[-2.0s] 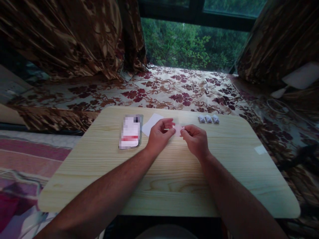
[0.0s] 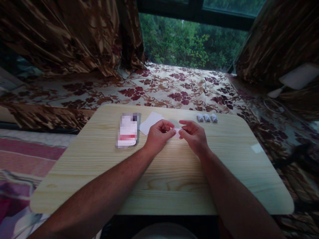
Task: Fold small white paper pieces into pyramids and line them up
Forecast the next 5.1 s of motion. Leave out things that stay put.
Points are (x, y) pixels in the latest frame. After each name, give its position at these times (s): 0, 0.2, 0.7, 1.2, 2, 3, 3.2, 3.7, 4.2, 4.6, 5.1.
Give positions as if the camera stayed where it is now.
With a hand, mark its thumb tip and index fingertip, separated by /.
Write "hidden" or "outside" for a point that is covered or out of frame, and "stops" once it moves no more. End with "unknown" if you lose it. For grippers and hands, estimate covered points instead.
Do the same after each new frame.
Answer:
right hand: (179, 131)/(179, 123) (178, 130)/(179, 127) (179, 131)/(179, 124) (179, 133)/(181, 132) stops

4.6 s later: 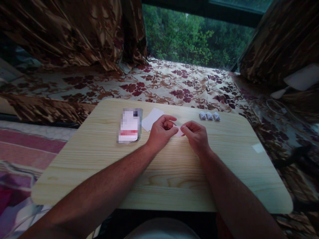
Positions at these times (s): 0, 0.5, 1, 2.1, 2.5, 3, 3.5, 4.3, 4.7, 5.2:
left hand: (179, 129)/(176, 120) (179, 129)/(176, 121) (179, 129)/(176, 120) (179, 129)/(175, 121) (179, 129)/(175, 122) (179, 129)/(176, 123) (181, 129)/(177, 129) stops

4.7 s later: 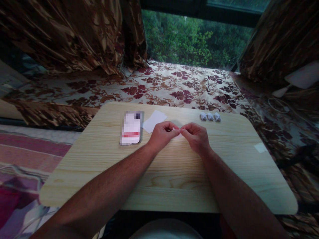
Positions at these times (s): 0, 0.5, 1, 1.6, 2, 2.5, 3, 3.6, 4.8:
small folded white paper: (180, 133) (180, 133) (180, 134) (177, 125) (179, 125) (178, 128) (179, 128) (179, 128) (178, 132)
left hand: (182, 132)/(178, 132) (182, 132)/(178, 133) (182, 132)/(179, 133) (176, 125)/(172, 125) (179, 128)/(174, 129) (178, 129)/(177, 125) (179, 130)/(176, 125) (178, 130)/(175, 126) (177, 130)/(177, 128)

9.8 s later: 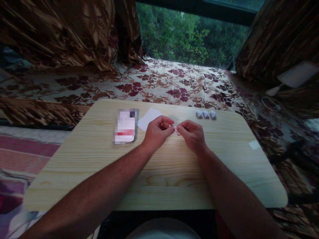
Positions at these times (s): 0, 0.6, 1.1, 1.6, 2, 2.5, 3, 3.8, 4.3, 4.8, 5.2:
left hand: (176, 129)/(173, 124) (176, 129)/(173, 123) (175, 129)/(173, 123) (175, 130)/(173, 124) (176, 129)/(171, 123) (176, 129)/(170, 124) (177, 129)/(173, 123) (178, 127)/(175, 126) (175, 128)/(174, 128) (174, 130)/(174, 120) (173, 127)/(172, 117)

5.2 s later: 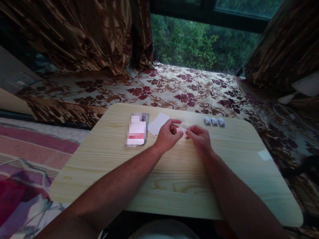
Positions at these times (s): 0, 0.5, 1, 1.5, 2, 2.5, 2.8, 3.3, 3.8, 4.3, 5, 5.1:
left hand: (182, 133)/(181, 124) (182, 129)/(179, 120) (180, 129)/(178, 121) (180, 129)/(177, 121) (181, 131)/(178, 125) (184, 133)/(183, 126) (184, 134)/(184, 128) (184, 134)/(186, 130) (183, 135)/(185, 129) (182, 134)/(185, 129) (182, 134)/(183, 132) (183, 134)/(183, 131)

